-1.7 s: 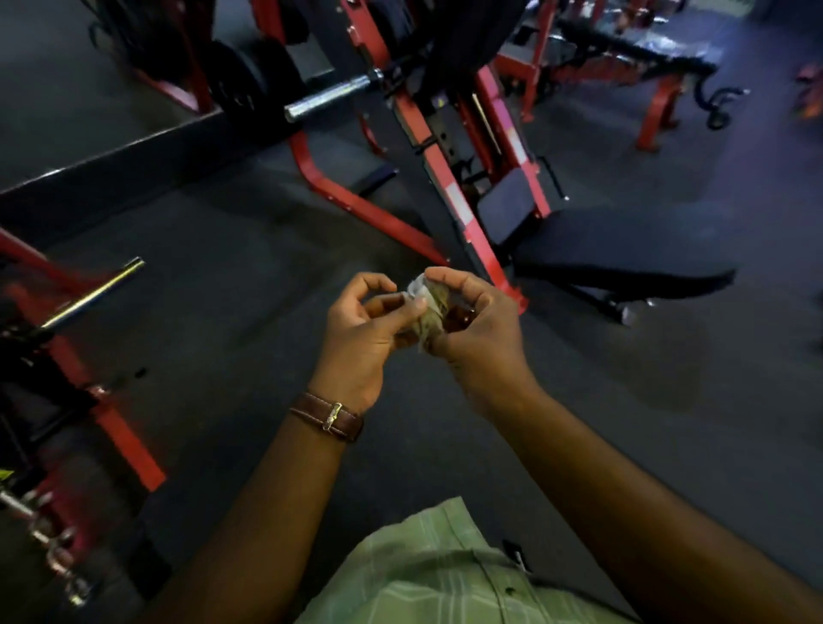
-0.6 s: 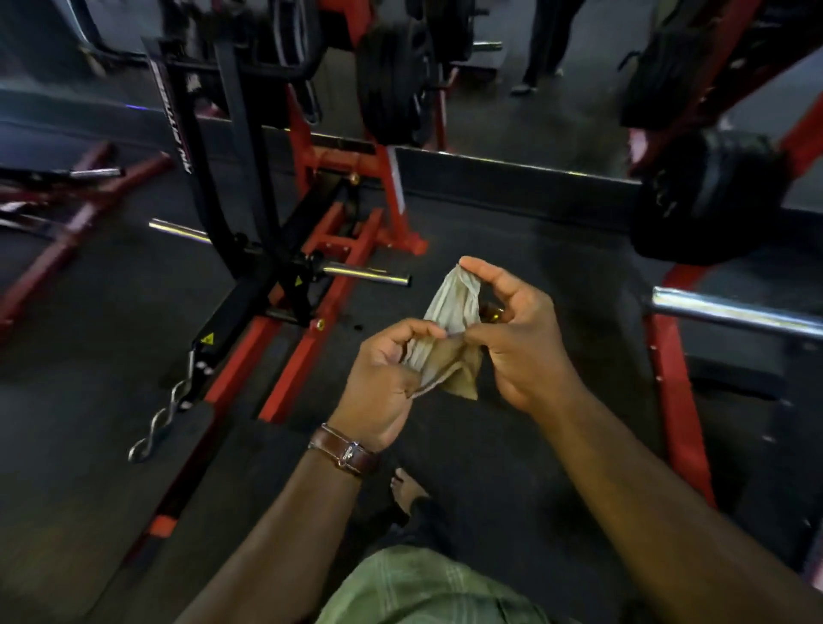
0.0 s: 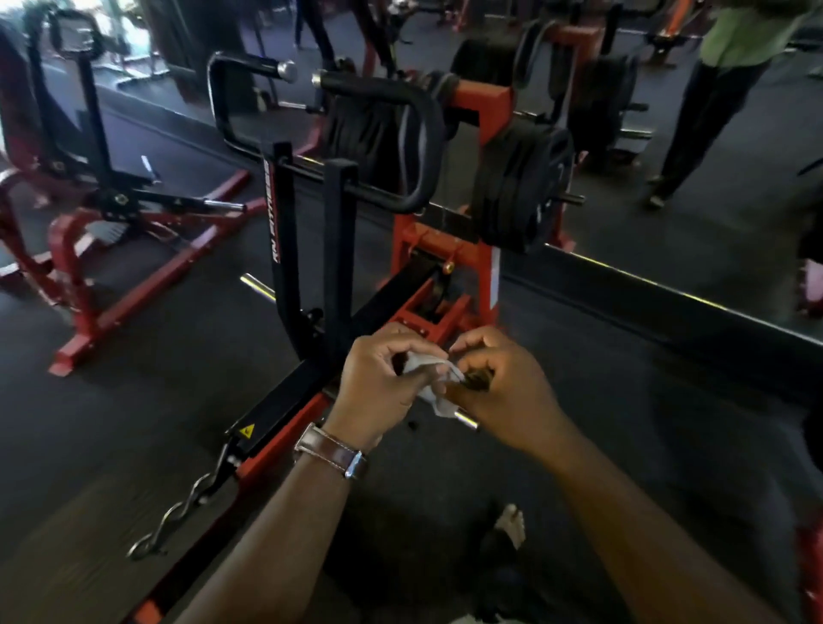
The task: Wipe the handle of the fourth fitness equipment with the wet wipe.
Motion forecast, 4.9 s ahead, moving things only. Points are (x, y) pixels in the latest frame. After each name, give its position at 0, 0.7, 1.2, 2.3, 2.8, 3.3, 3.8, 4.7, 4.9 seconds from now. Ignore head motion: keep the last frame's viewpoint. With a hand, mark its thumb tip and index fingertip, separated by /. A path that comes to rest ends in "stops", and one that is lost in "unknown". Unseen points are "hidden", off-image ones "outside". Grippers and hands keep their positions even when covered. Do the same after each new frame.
crumpled white wet wipe: (435, 381) (410, 254) (373, 176) (371, 186) (370, 179) (377, 203) (355, 213) (377, 213) (378, 210)
left hand: (441, 359)/(439, 347) (382, 249)/(381, 251) (362, 199)/(374, 202) (368, 202)/(379, 197) (367, 202)/(359, 204) (360, 221)/(358, 218) (344, 209)/(374, 198) (340, 186)/(369, 198) (357, 190)/(368, 192)
right hand: (435, 382)/(445, 382) (407, 241)/(399, 249) (373, 178)/(371, 169) (364, 187)/(363, 190) (376, 188)/(376, 190) (391, 201)/(374, 214) (363, 211)/(358, 207) (384, 214)/(384, 215) (367, 206)/(368, 200)

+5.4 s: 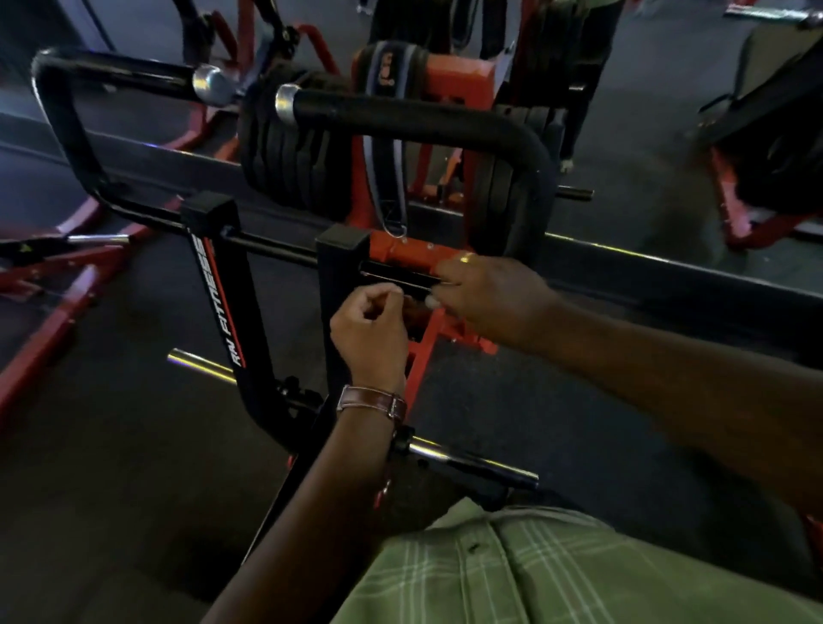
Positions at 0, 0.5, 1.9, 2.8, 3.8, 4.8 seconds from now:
crumpled white wet wipe: (433, 301) (488, 337) (502, 302) hidden (533, 185) (526, 264)
left hand: (390, 293)/(398, 287) (413, 275)/(424, 263) (448, 265)/(432, 295) (444, 264)/(433, 293) (494, 257)/(464, 281) (448, 259)/(448, 257)
right hand: (438, 296)/(447, 299) (491, 326)/(486, 324) (506, 302)/(510, 304) (492, 252)/(489, 251) (545, 184)/(543, 169) (513, 267)/(495, 261)

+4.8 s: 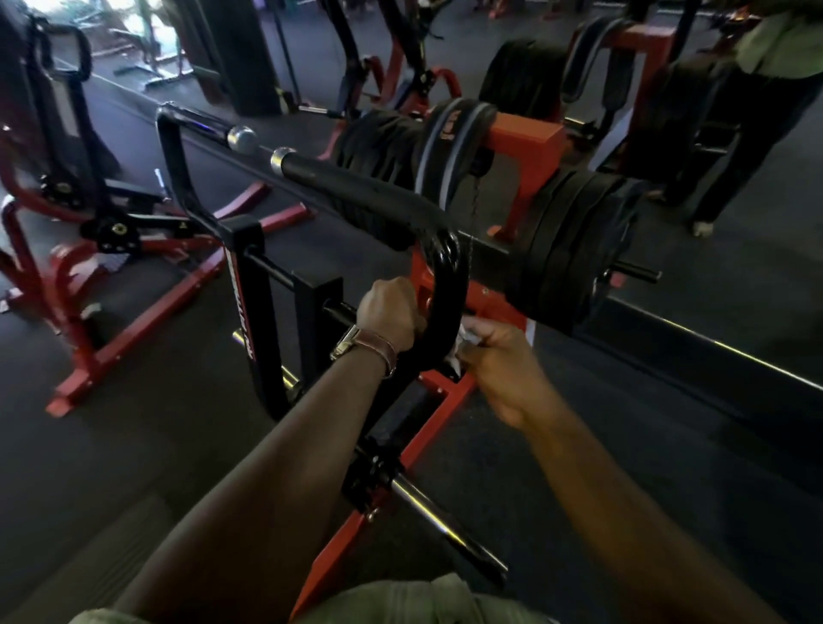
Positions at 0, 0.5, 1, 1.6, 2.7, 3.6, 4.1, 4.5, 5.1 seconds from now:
crumpled white wet wipe: (465, 340) (471, 307) (434, 284) (451, 295) (447, 210) (389, 206) (352, 203) (326, 201) (354, 187)
left hand: (406, 315)/(408, 313) (408, 305)/(409, 311) (411, 300)/(405, 310) (418, 295)/(412, 305) (408, 271)/(403, 281) (420, 290)/(408, 303) (407, 284)/(406, 293) (415, 299)/(408, 299) (421, 299)/(406, 308)
right hand: (451, 340)/(434, 329) (462, 302)/(445, 290) (436, 293)/(429, 290) (444, 280)/(442, 275) (433, 224)/(419, 228) (411, 232)/(398, 229) (367, 225)/(374, 228) (333, 190)/(333, 193) (362, 182)/(345, 180)

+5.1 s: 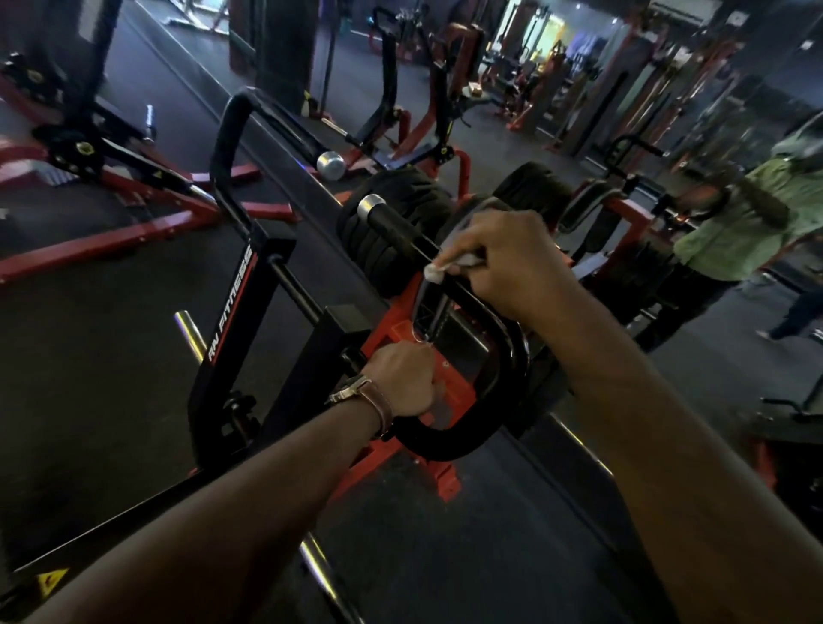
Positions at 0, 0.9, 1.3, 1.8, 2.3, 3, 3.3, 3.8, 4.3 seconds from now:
crumpled white wet wipe: (444, 268) (418, 219) (410, 211) (382, 229) (380, 229) (378, 229) (369, 222) (354, 214) (351, 233)
left hand: (441, 379)/(422, 382) (435, 347)/(424, 357) (435, 346)/(423, 359) (430, 376)/(413, 379) (437, 369)/(421, 373) (431, 360)/(421, 367) (436, 355)/(424, 364) (437, 352)/(425, 362) (436, 348)/(423, 362)
right hand: (453, 266)/(438, 258) (407, 230)/(401, 239) (406, 217)/(412, 225) (391, 229)/(379, 223) (383, 236)/(384, 239) (389, 226)/(377, 229) (375, 219)/(367, 217) (352, 202)/(352, 216) (350, 224)/(356, 221)

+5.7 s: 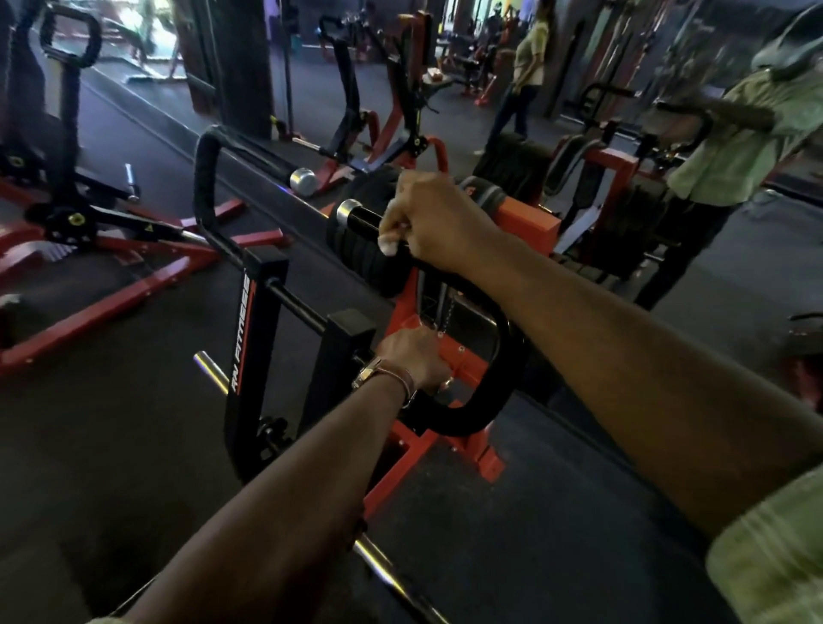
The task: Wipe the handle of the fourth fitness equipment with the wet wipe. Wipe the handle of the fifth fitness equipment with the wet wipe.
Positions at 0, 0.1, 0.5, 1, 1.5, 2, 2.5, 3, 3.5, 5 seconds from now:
crumpled white wet wipe: (390, 244) (407, 241) (422, 234) (451, 262) (515, 335) (542, 393) outside hidden hidden hidden
left hand: (442, 370)/(432, 368) (442, 363)/(432, 367) (444, 354)/(432, 364) (448, 370)/(433, 375) (455, 372)/(436, 380) (473, 367)/(468, 383) outside unknown
right hand: (408, 233)/(392, 240) (435, 238)/(415, 233) (435, 240)/(418, 232) (477, 265)/(445, 267) (523, 346)/(523, 330) (548, 401)/(549, 390) outside unknown

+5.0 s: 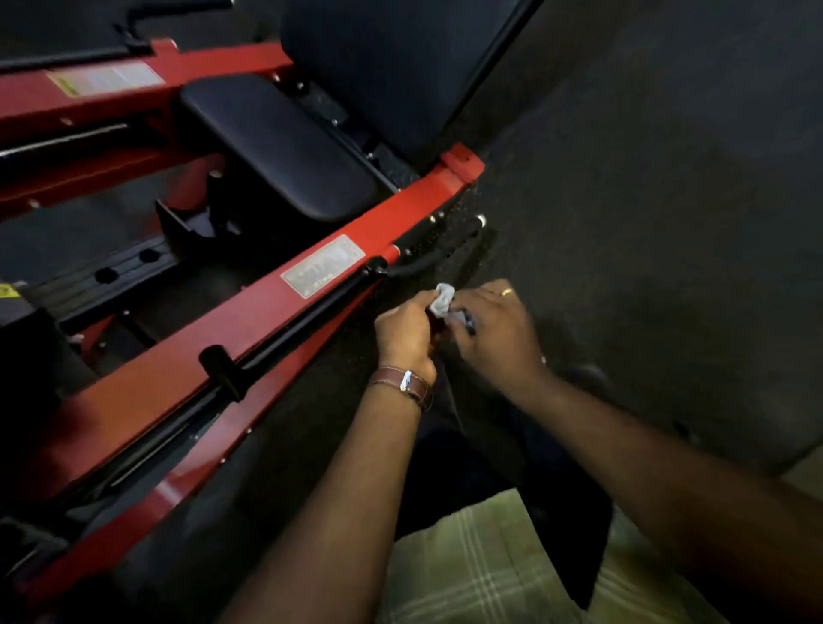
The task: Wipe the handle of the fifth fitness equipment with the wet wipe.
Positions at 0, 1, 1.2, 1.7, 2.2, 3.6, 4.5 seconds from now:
crumpled white wet wipe: (445, 305) (386, 272) (414, 258) (414, 261) (411, 258) (425, 272) (417, 261)
left hand: (439, 296)/(443, 293) (377, 271)/(400, 265) (391, 267)/(401, 272) (383, 265)/(397, 289) (392, 262)/(391, 263) (401, 263)/(402, 265) (401, 238)/(401, 244)
right hand: (452, 313)/(449, 301) (399, 274)/(394, 274) (414, 268)/(406, 266) (418, 264)/(414, 261) (426, 272)/(412, 266) (419, 272)/(424, 263) (416, 261)/(415, 257)

